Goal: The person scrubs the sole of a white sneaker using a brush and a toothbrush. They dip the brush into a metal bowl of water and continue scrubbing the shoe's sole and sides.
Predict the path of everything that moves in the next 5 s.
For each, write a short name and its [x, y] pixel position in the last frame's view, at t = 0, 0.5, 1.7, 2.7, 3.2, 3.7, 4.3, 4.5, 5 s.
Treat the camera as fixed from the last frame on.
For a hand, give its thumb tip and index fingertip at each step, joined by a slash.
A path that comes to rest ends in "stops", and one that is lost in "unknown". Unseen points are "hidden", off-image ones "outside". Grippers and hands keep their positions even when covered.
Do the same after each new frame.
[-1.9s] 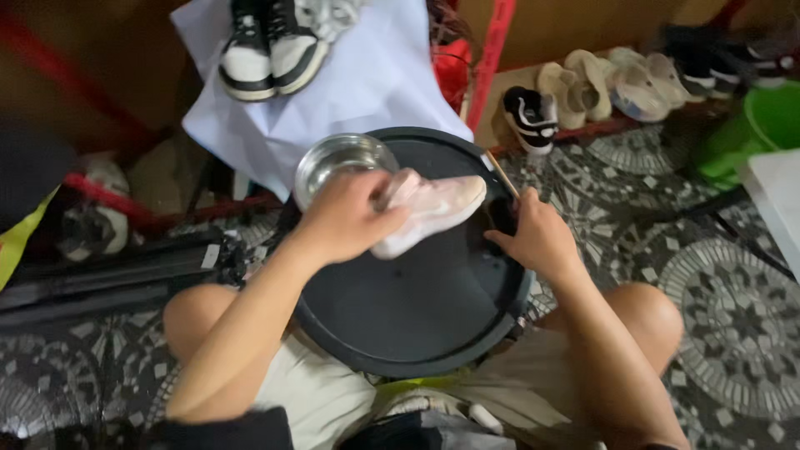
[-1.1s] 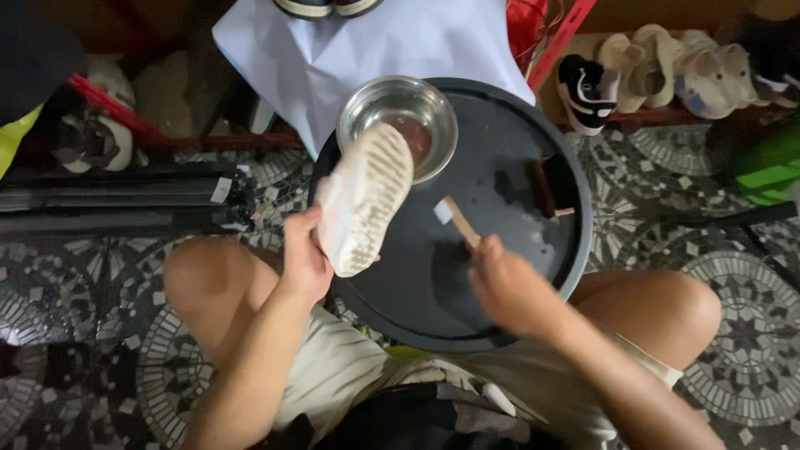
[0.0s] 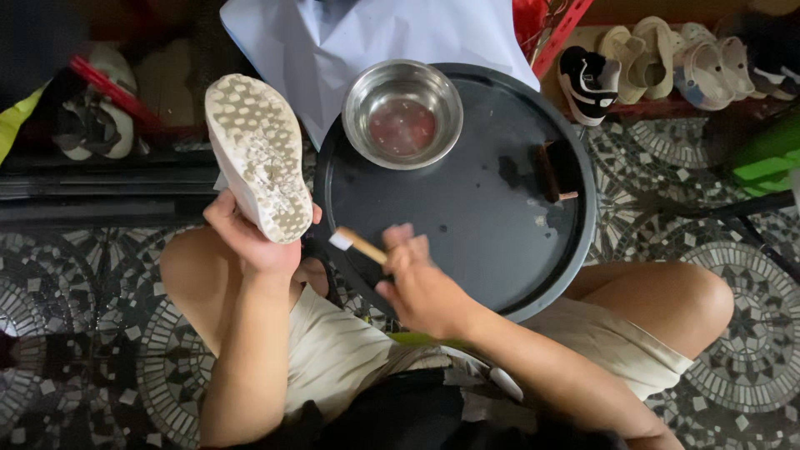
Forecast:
small white and pink sneaker: [259, 159] [274, 158] [363, 185] [370, 191] [346, 180] [351, 182] [334, 170] [365, 183] [419, 220]
bamboo toothbrush: [371, 252] [420, 206] [435, 133] [448, 123] [508, 118] [500, 138] [435, 129] [440, 110] [427, 116]
left hand: [253, 178]/[300, 163] [246, 174]/[300, 161] [322, 195]/[368, 199] [340, 199]/[363, 184] [308, 192]/[332, 173] [316, 187]/[340, 169] [294, 185]/[322, 169] [324, 176]/[358, 194] [400, 218]/[404, 216]
right hand: [378, 285]/[389, 249] [432, 229]/[414, 245] [445, 136]/[440, 139] [467, 133]/[456, 124] [521, 142]/[522, 141] [508, 154]/[509, 149] [432, 134]/[432, 137] [448, 116]/[453, 116] [432, 116]/[432, 120]

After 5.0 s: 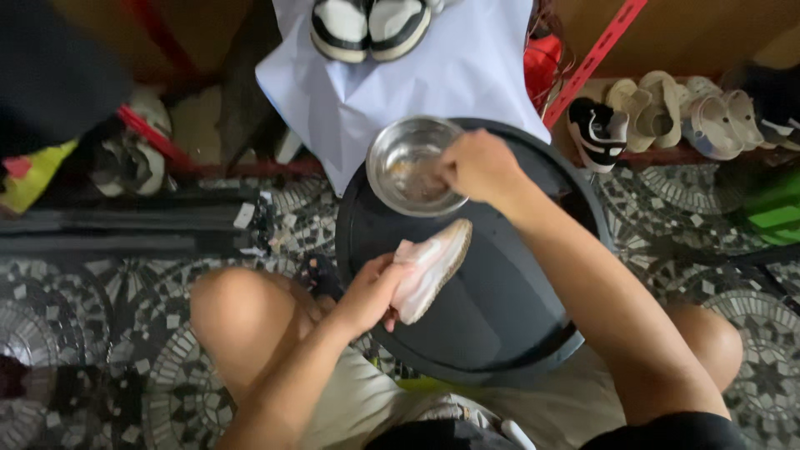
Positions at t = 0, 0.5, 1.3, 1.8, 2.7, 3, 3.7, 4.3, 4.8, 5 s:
small white and pink sneaker: [430, 267] [436, 277] [434, 274] [438, 283] [436, 288] [433, 290] [379, 273] [377, 278] [408, 300] [428, 295]
left hand: [412, 266]/[415, 263] [413, 270]/[425, 281] [412, 266]/[422, 279] [419, 277]/[422, 294] [418, 287]/[416, 294] [418, 301]/[402, 287] [369, 274]/[368, 267] [362, 281]/[363, 274] [384, 308]/[396, 284] [408, 301]/[410, 278]
right hand: [443, 167]/[444, 171] [461, 177]/[449, 181] [429, 169]/[469, 182] [440, 161]/[450, 169] [454, 176]/[444, 176] [453, 174]/[447, 184] [460, 168]/[455, 173] [450, 187]/[449, 189] [465, 180]/[461, 191] [450, 171]/[451, 173]

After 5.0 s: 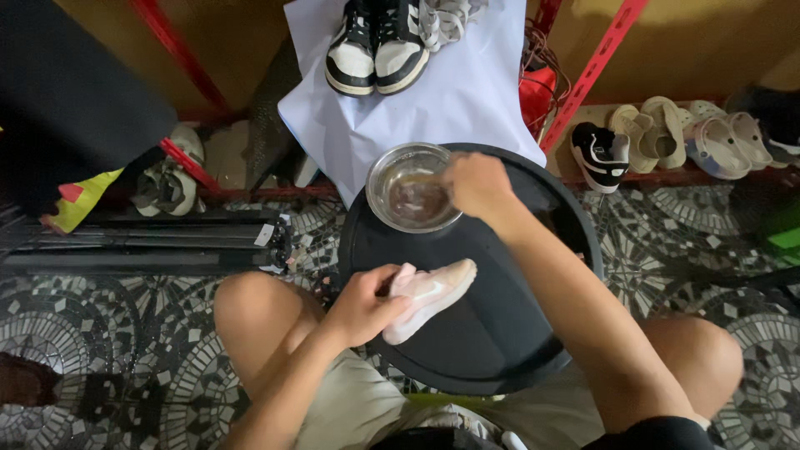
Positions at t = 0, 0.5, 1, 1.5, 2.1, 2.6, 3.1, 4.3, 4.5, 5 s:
bamboo toothbrush: [445, 181] [433, 177] [438, 178] [457, 192] [484, 177] [504, 199] stops
brown wooden scrub brush with black bristles: hidden hidden [564, 233] [564, 233] [564, 233] [565, 230] [567, 228] [426, 173] [412, 181] [405, 186]
left hand: [409, 302]/[412, 282] [419, 297]/[424, 285] [418, 305]/[422, 283] [418, 305]/[421, 280] [418, 303]/[421, 280] [417, 305]/[423, 282] [407, 292]/[419, 289] [405, 285]/[422, 277] [417, 352]/[423, 272] [419, 326]/[412, 266]
right hand: [452, 186]/[453, 188] [445, 181]/[442, 184] [463, 182]/[457, 189] [484, 206]/[466, 194] [506, 196]/[501, 203] [524, 204]/[541, 195] [554, 236]/[586, 237] [435, 178]/[444, 173] [418, 193]/[424, 180] [414, 192]/[417, 179]

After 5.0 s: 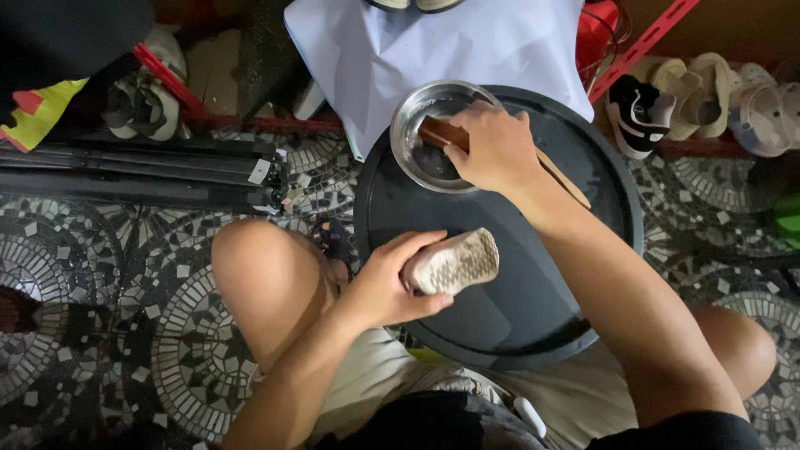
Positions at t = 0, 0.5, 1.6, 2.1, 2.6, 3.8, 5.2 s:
small white and pink sneaker: [452, 264] [458, 259] [478, 253] [483, 258] [479, 263] stops
brown wooden scrub brush with black bristles: [445, 135] [480, 119] [543, 204] [535, 233] [522, 255] [542, 258] [521, 256]
left hand: [453, 302]/[445, 232] [457, 297]/[456, 238] [473, 284]/[457, 243] [464, 280]/[462, 245] [475, 287]/[462, 250] [464, 436]/[461, 436] [470, 288]/[474, 251]
right hand: [450, 143]/[453, 126] [479, 126]/[487, 115] [533, 220]/[530, 205] [530, 243]/[543, 223] [514, 274]/[522, 247] [540, 268]/[535, 243] [506, 278]/[515, 250]

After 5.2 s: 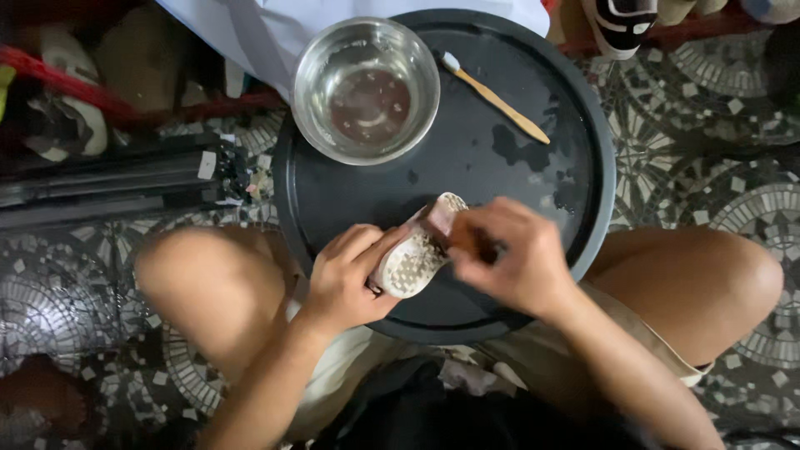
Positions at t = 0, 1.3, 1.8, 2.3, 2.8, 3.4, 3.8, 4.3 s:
brown wooden scrub brush with black bristles: [458, 230] [480, 212] [461, 230] [463, 252] [492, 229] [476, 215] [445, 241] [467, 228]
left hand: [412, 273]/[407, 232] [413, 285]/[405, 236] [424, 300]/[398, 251] [429, 295]/[396, 248] [422, 288]/[398, 243] [427, 295]/[400, 247] stops
right hand: [449, 255]/[455, 222] [472, 225]/[482, 200] [453, 254]/[453, 224] [458, 271]/[463, 250] [489, 251]/[497, 227] [471, 242]/[488, 232] [440, 267]/[448, 245] [452, 247]/[469, 241]

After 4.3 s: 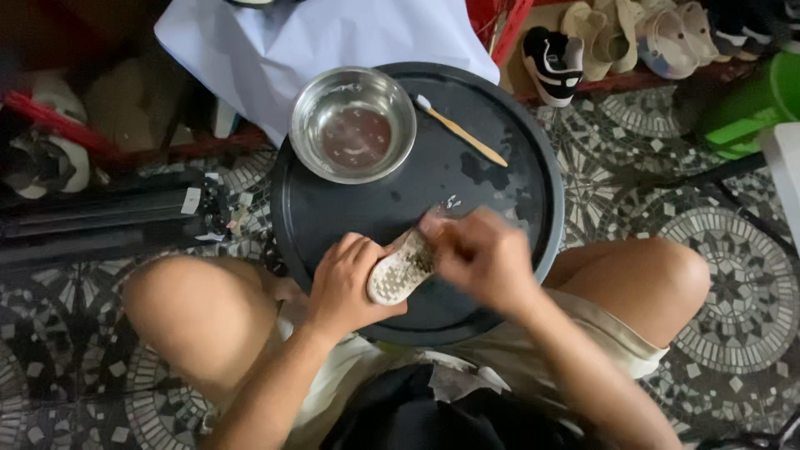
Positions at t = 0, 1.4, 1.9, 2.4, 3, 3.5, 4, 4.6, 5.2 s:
brown wooden scrub brush with black bristles: [445, 234] [458, 224] [430, 267] [453, 228] [457, 228] [459, 235] [441, 255] stops
right hand: [433, 251]/[447, 246] [450, 240]/[466, 232] [422, 285]/[430, 271] [451, 247]/[459, 232] [453, 245]/[462, 233] [459, 256]/[470, 232] [438, 275]/[443, 252] [437, 270]/[444, 245] [433, 267]/[449, 260]

